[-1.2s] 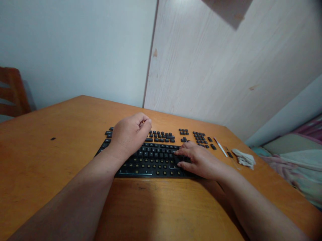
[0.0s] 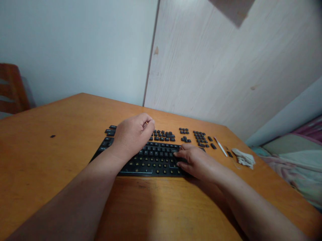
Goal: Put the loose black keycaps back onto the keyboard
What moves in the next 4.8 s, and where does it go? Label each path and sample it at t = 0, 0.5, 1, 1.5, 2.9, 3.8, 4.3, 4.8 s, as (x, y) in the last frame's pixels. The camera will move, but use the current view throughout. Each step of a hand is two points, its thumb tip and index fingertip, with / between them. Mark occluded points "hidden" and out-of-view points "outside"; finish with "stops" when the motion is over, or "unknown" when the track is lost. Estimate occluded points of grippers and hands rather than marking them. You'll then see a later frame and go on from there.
right hand: (179, 164)/(176, 162) (186, 160)/(179, 158) (186, 160)/(178, 161) (186, 163)/(179, 166) (182, 162)/(177, 159) (186, 161)/(178, 162) (185, 161)/(179, 163) (180, 164)/(178, 157)

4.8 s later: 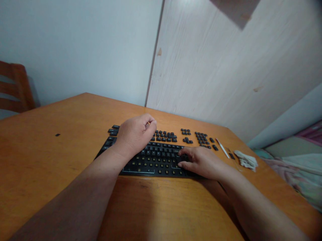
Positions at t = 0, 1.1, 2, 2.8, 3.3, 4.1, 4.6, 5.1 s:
left hand: (154, 122)/(153, 127) (155, 122)/(153, 127) (154, 121)/(152, 126) (117, 100)/(120, 104) (79, 106)/(81, 109) (93, 126)/(96, 129) (96, 126)/(99, 131) unknown
right hand: (182, 164)/(180, 157) (182, 165)/(180, 158) (186, 160)/(182, 162) (188, 142)/(185, 140) (190, 140)/(185, 139) (186, 155)/(183, 156) (193, 176)/(194, 185) (189, 173)/(190, 180)

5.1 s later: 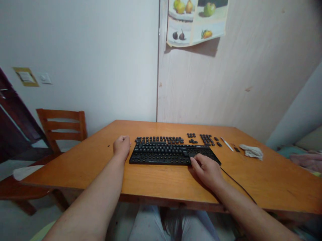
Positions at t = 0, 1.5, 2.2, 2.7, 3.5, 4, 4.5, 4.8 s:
right hand: (192, 160)/(195, 166) (193, 161)/(194, 165) (194, 161)/(195, 164) (182, 148)/(182, 149) (146, 136)/(146, 137) (142, 139)/(142, 139) stops

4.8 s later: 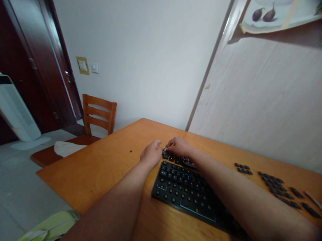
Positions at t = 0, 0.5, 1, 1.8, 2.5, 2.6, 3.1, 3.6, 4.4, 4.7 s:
black Caps Lock keycap: (166, 150) (166, 150) (166, 150) (169, 150) (168, 177) (166, 178) (163, 178) stops
right hand: (168, 149)/(167, 149) (168, 147)/(168, 150) (167, 151)/(167, 151) (171, 152)/(171, 151) (169, 180)/(170, 179) (168, 181)/(169, 180) (166, 182)/(167, 182) stops

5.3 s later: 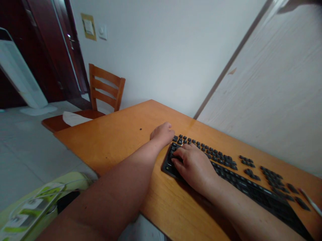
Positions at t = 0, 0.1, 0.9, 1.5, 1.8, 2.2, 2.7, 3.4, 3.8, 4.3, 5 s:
right hand: (174, 159)/(174, 160) (174, 159)/(174, 160) (175, 159)/(175, 162) (176, 159)/(174, 161) (175, 158)/(174, 162) (175, 158)/(176, 164) (175, 159)/(175, 164) (179, 172)/(173, 156) (178, 171)/(173, 157) (188, 165)/(181, 158) (189, 167)/(175, 160)

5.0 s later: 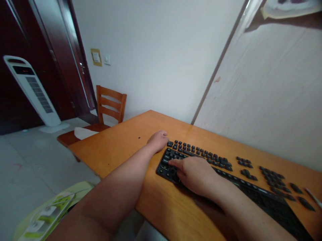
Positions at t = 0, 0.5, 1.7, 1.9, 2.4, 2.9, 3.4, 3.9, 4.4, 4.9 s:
right hand: (180, 169)/(169, 164) (179, 169)/(168, 164) (179, 169)/(168, 165) (179, 169)/(168, 165) (178, 168)/(167, 162) (177, 167)/(168, 163) (176, 169)/(168, 165) (183, 156)/(175, 149) (192, 146)/(189, 147) (191, 144)/(189, 145)

